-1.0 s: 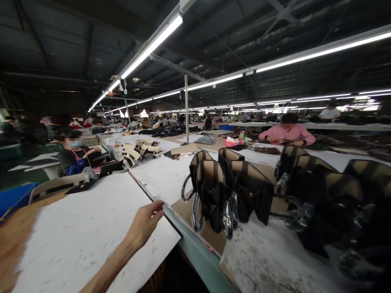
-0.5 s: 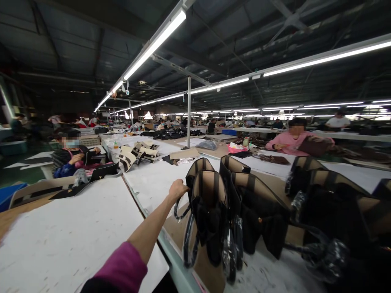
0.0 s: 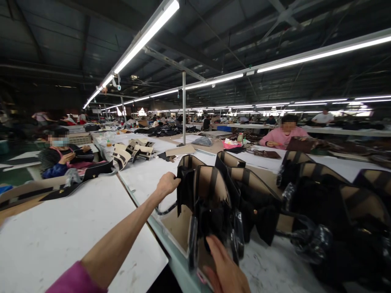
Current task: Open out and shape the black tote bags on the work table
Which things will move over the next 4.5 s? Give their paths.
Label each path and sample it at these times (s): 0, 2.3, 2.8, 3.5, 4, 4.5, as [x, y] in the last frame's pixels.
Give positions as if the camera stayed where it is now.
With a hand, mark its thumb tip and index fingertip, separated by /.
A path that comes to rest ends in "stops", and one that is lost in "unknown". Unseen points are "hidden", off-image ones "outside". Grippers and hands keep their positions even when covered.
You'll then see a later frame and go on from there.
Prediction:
black tote bag: [213, 213] outside outside outside outside outside
right hand: [213, 264]/[208, 236] [51, 269]/[70, 235] unknown

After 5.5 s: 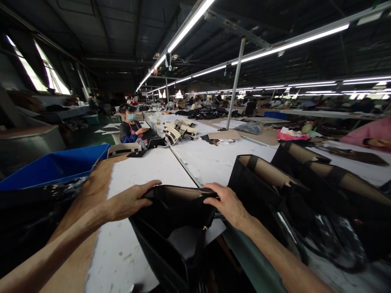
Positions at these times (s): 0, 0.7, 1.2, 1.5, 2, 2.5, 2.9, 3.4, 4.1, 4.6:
black tote bag: [175, 236] [180, 250] [179, 245] [179, 245] [180, 243] [178, 240] [174, 233] [174, 232] [175, 233] [176, 234]
left hand: [148, 203]/[162, 184] [196, 203]/[195, 207] [195, 195]/[194, 198] [194, 194]/[194, 198] [193, 192]/[195, 196] [193, 201]/[192, 183] [162, 208]/[168, 196] [164, 199]/[162, 202] [162, 193]/[159, 194] [161, 193]/[160, 192]
right hand: [206, 199]/[203, 189] [210, 207]/[206, 195] [207, 200]/[204, 194] [207, 195]/[204, 195] [208, 193]/[202, 190] [202, 192]/[199, 192] [204, 187]/[204, 192] stops

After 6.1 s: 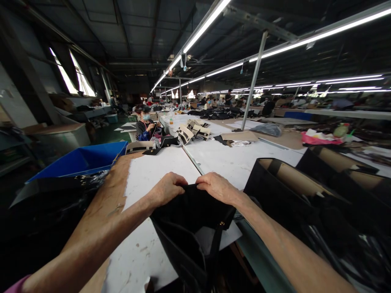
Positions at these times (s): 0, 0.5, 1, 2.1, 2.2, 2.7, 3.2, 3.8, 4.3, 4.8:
black tote bag: [192, 231] [191, 233] [192, 232] [201, 248] [201, 247] [204, 244] [190, 239] [188, 235] [194, 231] [189, 233]
left hand: [182, 192]/[190, 192] [183, 192]/[189, 192] [187, 188]/[188, 193] [214, 181]/[215, 172] [205, 191]/[201, 172] [195, 194]/[202, 195] [194, 187]/[200, 188] [153, 243]/[160, 225] [158, 216]/[165, 209] [160, 212]/[166, 207]
right hand: [200, 187]/[197, 190] [188, 187]/[189, 189] [214, 190]/[219, 197] [228, 235]/[226, 227] [228, 230]/[227, 224] [213, 193]/[210, 182] [198, 189]/[199, 187] [200, 184]/[202, 184] [221, 188]/[220, 189] [197, 192]/[192, 190]

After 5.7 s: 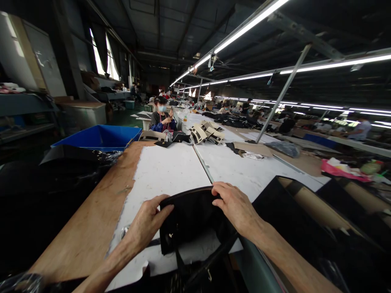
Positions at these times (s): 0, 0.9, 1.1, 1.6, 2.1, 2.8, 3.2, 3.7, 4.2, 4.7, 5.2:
black tote bag: [199, 233] [197, 239] [198, 240] [200, 237] [198, 236] [200, 240] [202, 239] [200, 237] [206, 240] [193, 251] [192, 250]
left hand: [174, 205]/[173, 210] [171, 209]/[177, 205] [171, 208]/[177, 204] [172, 208]/[176, 203] [173, 209]/[176, 203] [179, 205]/[182, 207] [180, 204]/[183, 204] [194, 201]/[192, 204] [206, 199]/[201, 206] [190, 207]/[184, 213] [200, 205]/[212, 205]
right hand: [219, 199]/[215, 199] [184, 208]/[176, 205] [185, 210]/[178, 205] [188, 216]/[187, 212] [218, 202]/[219, 212] [216, 198]/[218, 207] [217, 196]/[220, 205] [215, 193]/[219, 200] [243, 226]/[247, 212] [239, 205]/[241, 214] [236, 208]/[238, 215]

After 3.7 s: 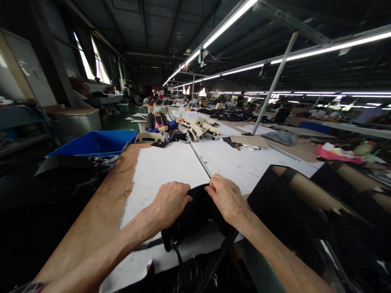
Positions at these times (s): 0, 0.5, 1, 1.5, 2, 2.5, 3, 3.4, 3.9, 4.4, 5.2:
black tote bag: [197, 231] [203, 233] [191, 245] [189, 244] [191, 245] [189, 247] [187, 246] [188, 250] [183, 240] [194, 240] [193, 239]
left hand: [189, 197]/[187, 200] [201, 194]/[197, 201] [185, 203]/[180, 210] [194, 200]/[207, 200] [204, 201]/[206, 204] [201, 197]/[203, 200] [204, 196]/[209, 197] [202, 196]/[209, 200] [158, 211]/[160, 207] [169, 196]/[173, 194] [177, 200]/[184, 195]
right hand: [210, 188]/[214, 194] [238, 216]/[241, 203] [233, 196]/[236, 205] [231, 200]/[232, 206] [231, 202]/[235, 211] [229, 203]/[232, 210] [217, 199]/[218, 204] [211, 201]/[209, 201] [204, 193]/[208, 201] [214, 202]/[220, 210] [213, 197]/[212, 197]

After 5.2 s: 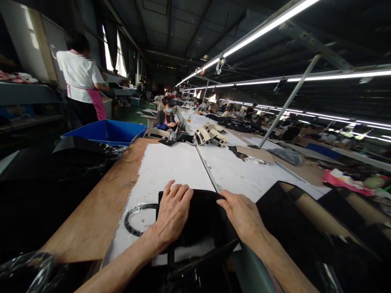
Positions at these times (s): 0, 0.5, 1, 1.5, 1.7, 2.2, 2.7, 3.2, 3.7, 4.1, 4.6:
black tote bag: [199, 238] [197, 232] [195, 230] [197, 231] [197, 231] [198, 234] [198, 236] [198, 234] stops
left hand: [187, 198]/[194, 195] [181, 197]/[188, 197] [174, 198]/[179, 194] [183, 194]/[190, 194] [186, 193]/[191, 195] [189, 201]/[194, 205] [187, 195]/[190, 200] [185, 191]/[187, 193] [191, 189]/[196, 189] [197, 192]/[199, 196] [175, 194]/[177, 198]
right hand: [221, 201]/[220, 201] [219, 197]/[213, 197] [221, 200]/[217, 199] [222, 199]/[217, 198] [223, 199]/[217, 197] [225, 197]/[220, 197] [224, 198]/[219, 197] [222, 194]/[215, 192] [220, 191]/[215, 193] [212, 191]/[214, 197] [208, 189]/[212, 199]

